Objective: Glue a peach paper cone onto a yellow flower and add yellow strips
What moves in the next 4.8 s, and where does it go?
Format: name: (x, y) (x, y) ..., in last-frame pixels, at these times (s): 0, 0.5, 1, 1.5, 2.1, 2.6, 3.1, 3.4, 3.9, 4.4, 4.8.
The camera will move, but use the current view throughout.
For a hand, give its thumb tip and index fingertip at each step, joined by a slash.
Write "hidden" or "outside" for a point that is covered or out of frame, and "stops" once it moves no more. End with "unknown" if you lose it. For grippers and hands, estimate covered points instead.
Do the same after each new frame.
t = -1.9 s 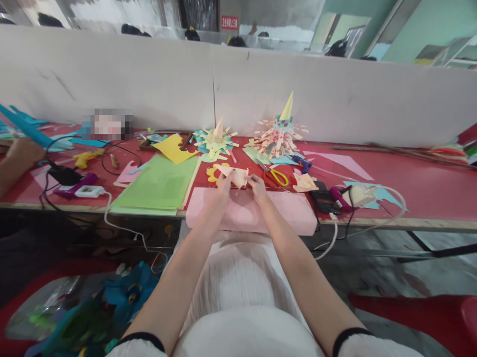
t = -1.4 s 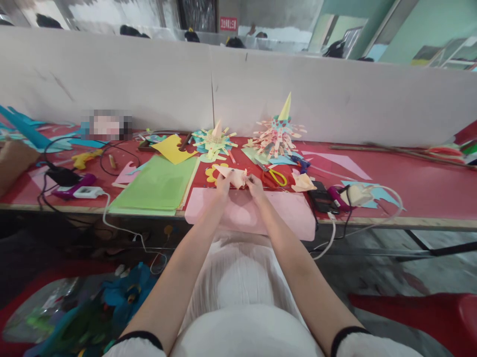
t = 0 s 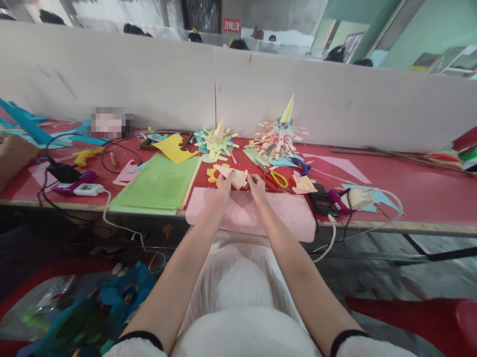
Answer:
right hand: (246, 173)/(247, 180) (250, 173)/(250, 179) (250, 173)/(250, 179) (262, 169)/(258, 177) (264, 169)/(262, 175) (255, 169)/(253, 177) (250, 171)/(246, 176) (246, 173)/(246, 179) (242, 176)/(242, 181) stops

